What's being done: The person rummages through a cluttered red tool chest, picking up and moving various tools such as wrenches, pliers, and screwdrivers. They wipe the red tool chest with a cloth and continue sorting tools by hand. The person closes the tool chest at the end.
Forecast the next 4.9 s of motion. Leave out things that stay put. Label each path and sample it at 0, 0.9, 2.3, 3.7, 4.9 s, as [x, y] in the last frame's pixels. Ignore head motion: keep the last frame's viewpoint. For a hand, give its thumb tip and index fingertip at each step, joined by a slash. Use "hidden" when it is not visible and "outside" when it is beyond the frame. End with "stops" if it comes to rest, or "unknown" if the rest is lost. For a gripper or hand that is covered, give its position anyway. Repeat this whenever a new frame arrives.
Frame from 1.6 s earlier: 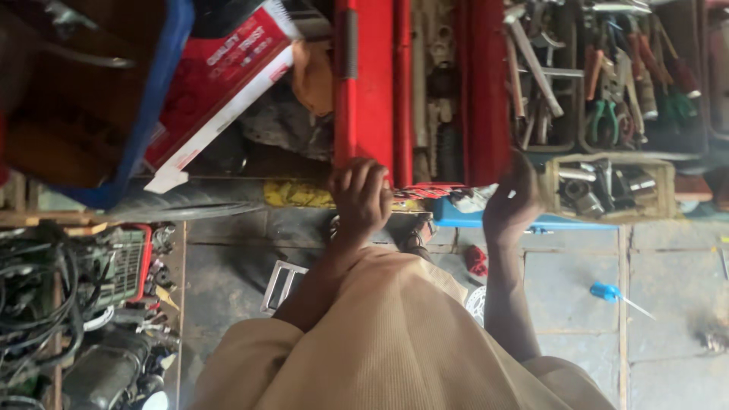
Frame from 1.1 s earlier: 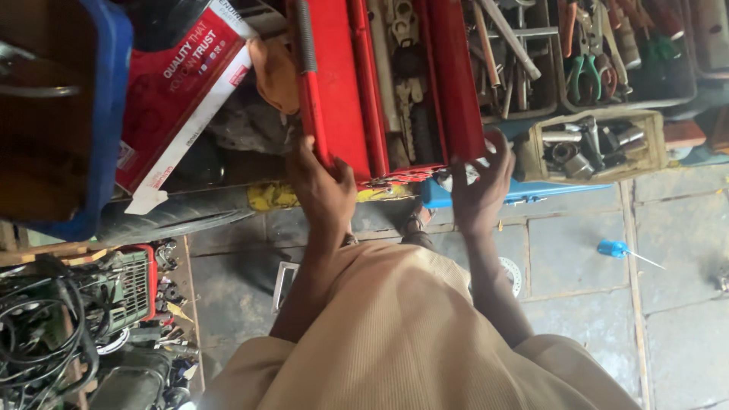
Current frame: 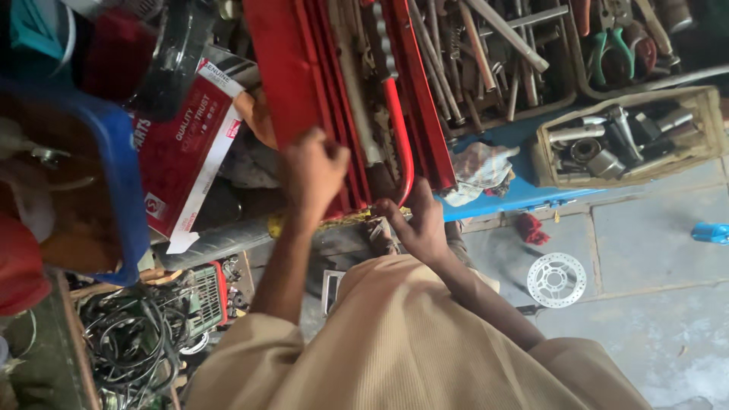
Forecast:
red metal cantilever toolbox: [355, 100] [337, 121] [342, 139] [345, 140] [343, 135]
left hand: [339, 147]/[327, 149] [254, 152]/[255, 153] [254, 145]/[257, 147] [255, 148]/[261, 155] [263, 147]/[267, 158]
right hand: [384, 206]/[399, 188] [387, 189]/[397, 178] [383, 182]/[397, 170] stops

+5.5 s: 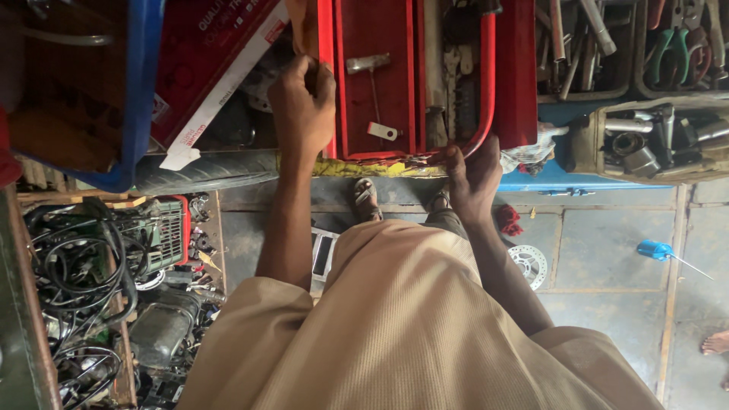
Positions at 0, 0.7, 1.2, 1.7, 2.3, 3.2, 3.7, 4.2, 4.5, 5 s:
red metal cantilever toolbox: [421, 74] [421, 74] [429, 77] [437, 84] [427, 74] [428, 50] [435, 49] [448, 53] [452, 62] [467, 86]
left hand: [326, 68]/[328, 77] [326, 67]/[328, 80] [331, 68]/[329, 78] [361, 72]/[354, 80] [401, 70]/[386, 81] [379, 114]/[369, 118] [369, 122]/[354, 136] [366, 120]/[354, 131] [367, 118]/[355, 130] [364, 113]/[352, 129]
right hand: [452, 146]/[463, 140] [452, 150]/[462, 142] [460, 147]/[469, 141] [459, 156]/[477, 145] [444, 153]/[460, 143] [468, 156]/[506, 115] [514, 137]/[528, 132] [574, 115]/[586, 116] [593, 109]/[603, 105] [616, 101]/[627, 85]

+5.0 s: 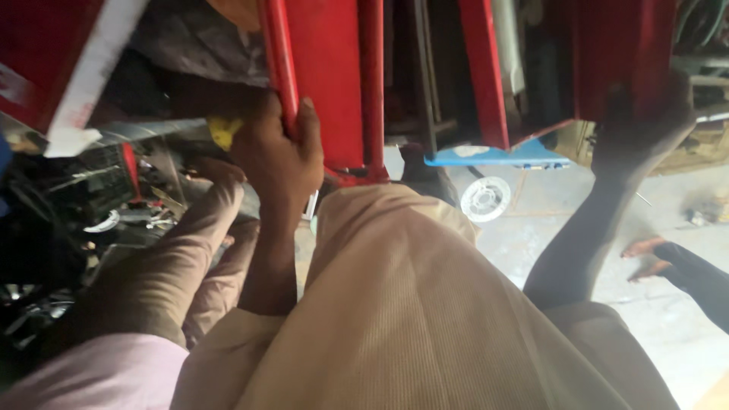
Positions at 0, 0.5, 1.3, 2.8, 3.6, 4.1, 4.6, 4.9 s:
red metal cantilever toolbox: [450, 71] [455, 81] [458, 54] [515, 17] [509, 18] [474, 30] [458, 35] [434, 52]
left hand: [309, 99]/[293, 119] [316, 100]/[303, 115] [471, 115]/[462, 95] [560, 47]/[528, 46] outside outside outside outside
right hand: [618, 107]/[636, 90] [614, 103]/[630, 78] [607, 86]/[644, 56] [653, 66]/[687, 33] [639, 65]/[674, 31] [616, 89]/[678, 60] [601, 95]/[655, 62] [579, 103]/[610, 72]

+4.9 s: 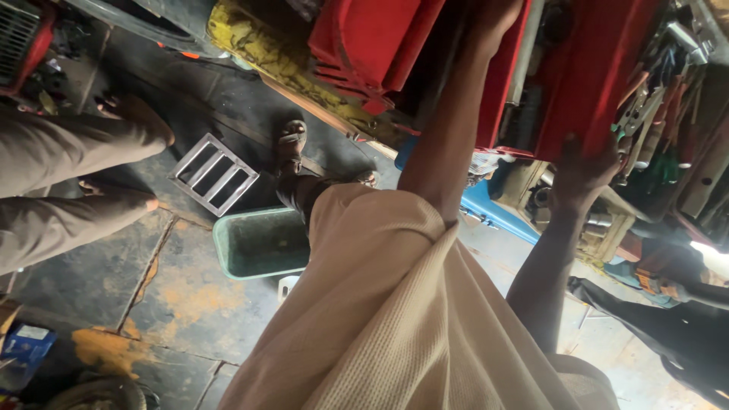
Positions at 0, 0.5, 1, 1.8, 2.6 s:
red metal cantilever toolbox: [478, 63] [474, 71] [479, 69] [485, 63] [518, 35]
left hand: outside [472, 25]/[468, 32] [475, 36]/[472, 40] [484, 33]/[483, 39] [524, 47]/[523, 30]
right hand: [569, 138]/[593, 123] [572, 132]/[610, 119] [566, 137]/[605, 126] [573, 141]/[601, 132] [575, 158]/[588, 153]

